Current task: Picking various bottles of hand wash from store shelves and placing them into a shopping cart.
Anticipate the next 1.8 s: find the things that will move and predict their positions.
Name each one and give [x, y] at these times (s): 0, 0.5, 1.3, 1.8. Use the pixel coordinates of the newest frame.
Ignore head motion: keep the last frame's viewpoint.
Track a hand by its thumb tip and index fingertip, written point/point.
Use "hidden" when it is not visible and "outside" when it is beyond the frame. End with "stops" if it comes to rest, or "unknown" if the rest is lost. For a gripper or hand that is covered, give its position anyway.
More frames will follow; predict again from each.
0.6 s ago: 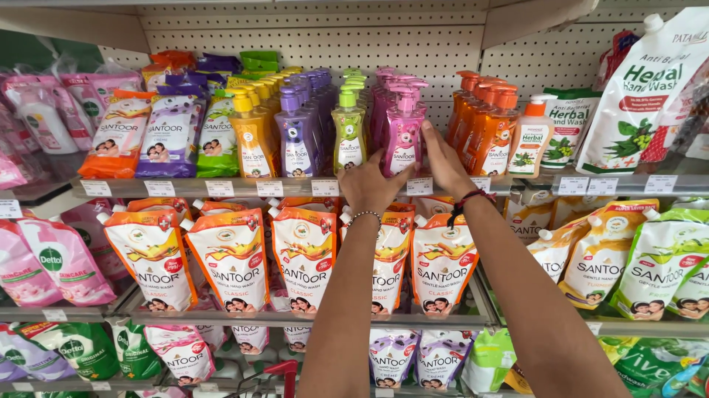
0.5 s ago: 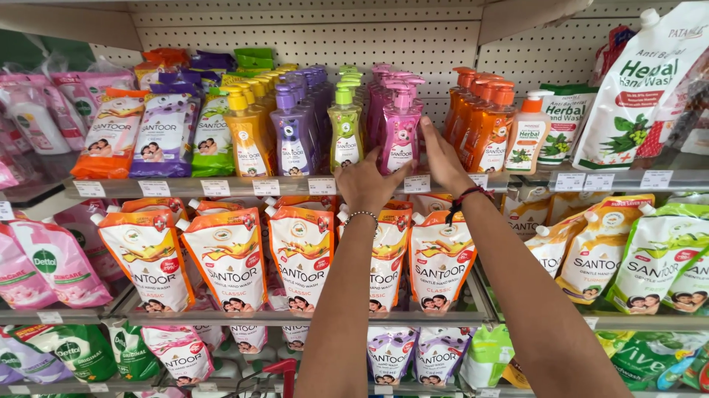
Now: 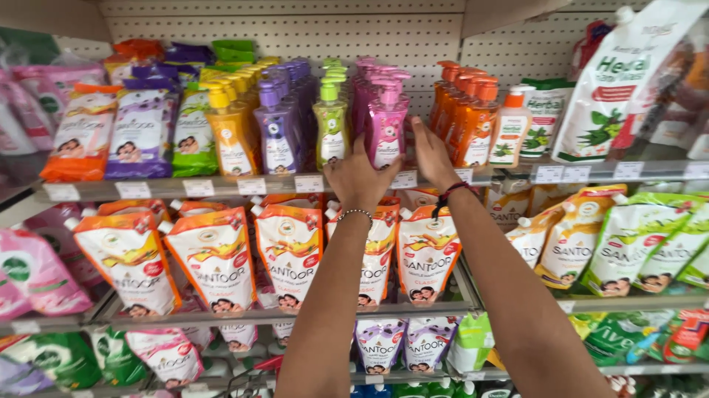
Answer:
pink hand wash pump bottle twin pack: [387, 134] [384, 128] [339, 141] [326, 141]
left hand: [401, 161]/[361, 134] [404, 137]/[365, 119] [343, 143]/[330, 133] [327, 138]/[317, 129]
right hand: [416, 122]/[413, 121] [416, 126]/[413, 118] [368, 143]/[397, 115] [366, 144]/[374, 129]

